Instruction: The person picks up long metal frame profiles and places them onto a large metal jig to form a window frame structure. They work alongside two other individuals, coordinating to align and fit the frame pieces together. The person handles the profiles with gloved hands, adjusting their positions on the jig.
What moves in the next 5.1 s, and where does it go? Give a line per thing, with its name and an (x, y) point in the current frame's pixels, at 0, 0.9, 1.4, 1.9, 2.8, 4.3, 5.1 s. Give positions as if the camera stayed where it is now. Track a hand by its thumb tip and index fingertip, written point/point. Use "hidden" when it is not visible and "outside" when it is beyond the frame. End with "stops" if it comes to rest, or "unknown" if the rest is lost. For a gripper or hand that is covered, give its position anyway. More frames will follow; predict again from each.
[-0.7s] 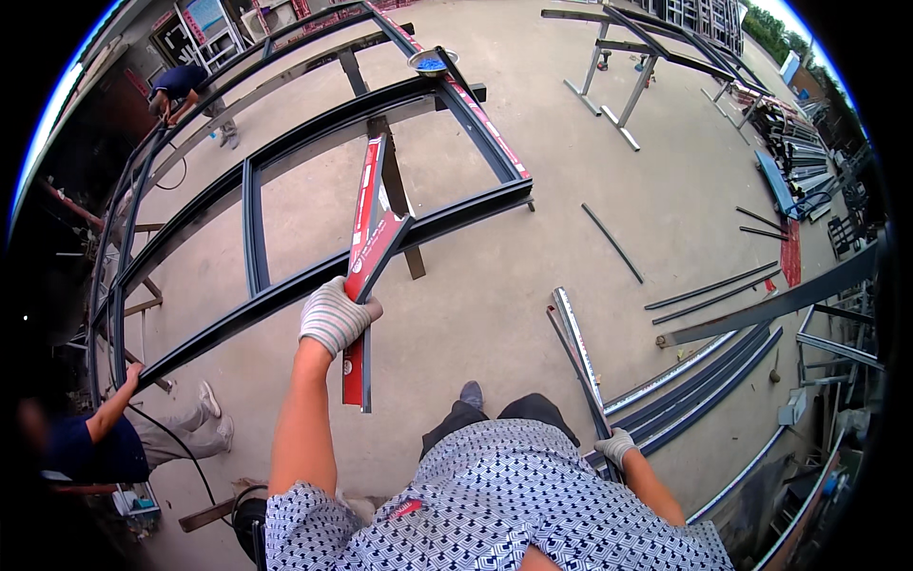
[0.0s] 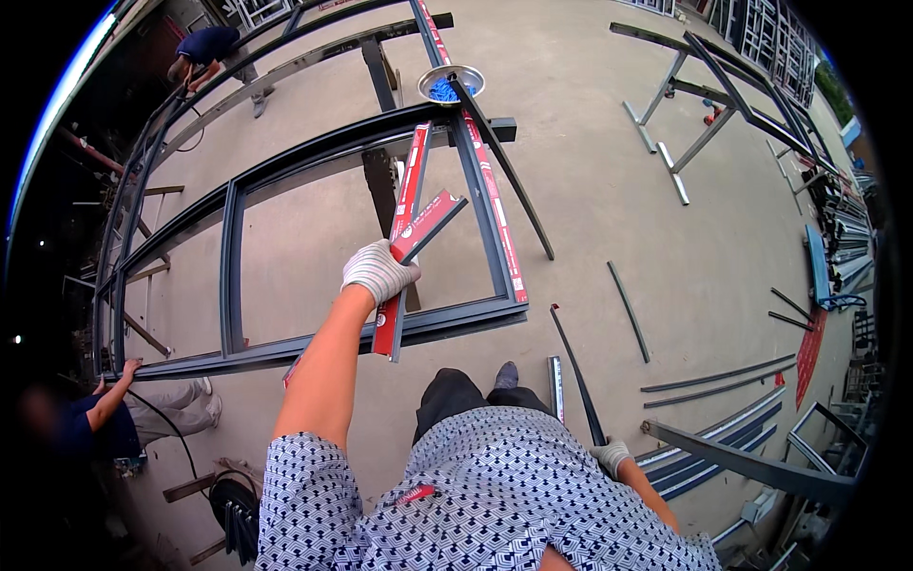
shorter grey metal profile with red film: (402, 226) (406, 193) (430, 205) (442, 216) (449, 202) (479, 205) (479, 209)
longer grey metal profile with red film: (404, 250) (418, 229) (442, 231) (452, 236) (460, 243) (491, 229) (488, 229)
long dark narrow strip: (582, 380) (582, 359) (582, 363) (582, 377) (577, 373) stops
left hand: (413, 271)/(394, 265) (426, 244)/(406, 241) (452, 249)/(435, 248) (460, 250)/(445, 252) (468, 255)/(453, 254) (499, 243)/(486, 240) (496, 243)/(485, 242)
right hand: (588, 452)/(597, 444) (587, 431)/(593, 427) (587, 436)/(599, 428) (586, 448)/(594, 442) (584, 449)/(593, 441) (580, 447)/(589, 440) (587, 445)/(596, 439)

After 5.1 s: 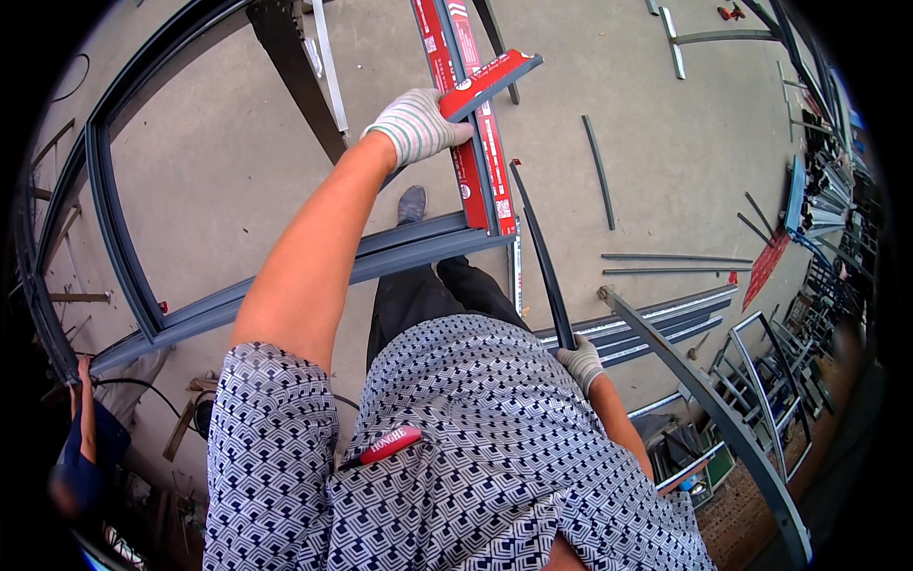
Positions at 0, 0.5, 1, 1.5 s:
shorter grey metal profile with red film: (447, 80) (454, 76) (462, 95) (462, 95)
longer grey metal profile with red film: (456, 106) (437, 110) (353, 148) (151, 273)
left hand: (470, 132)/(450, 120) (455, 135)/(414, 112) (378, 161)/(326, 155) (241, 223)/(218, 193)
right hand: (556, 352)/(564, 340) (561, 349)/(574, 333) (558, 322)/(564, 312) (558, 309)/(563, 300)

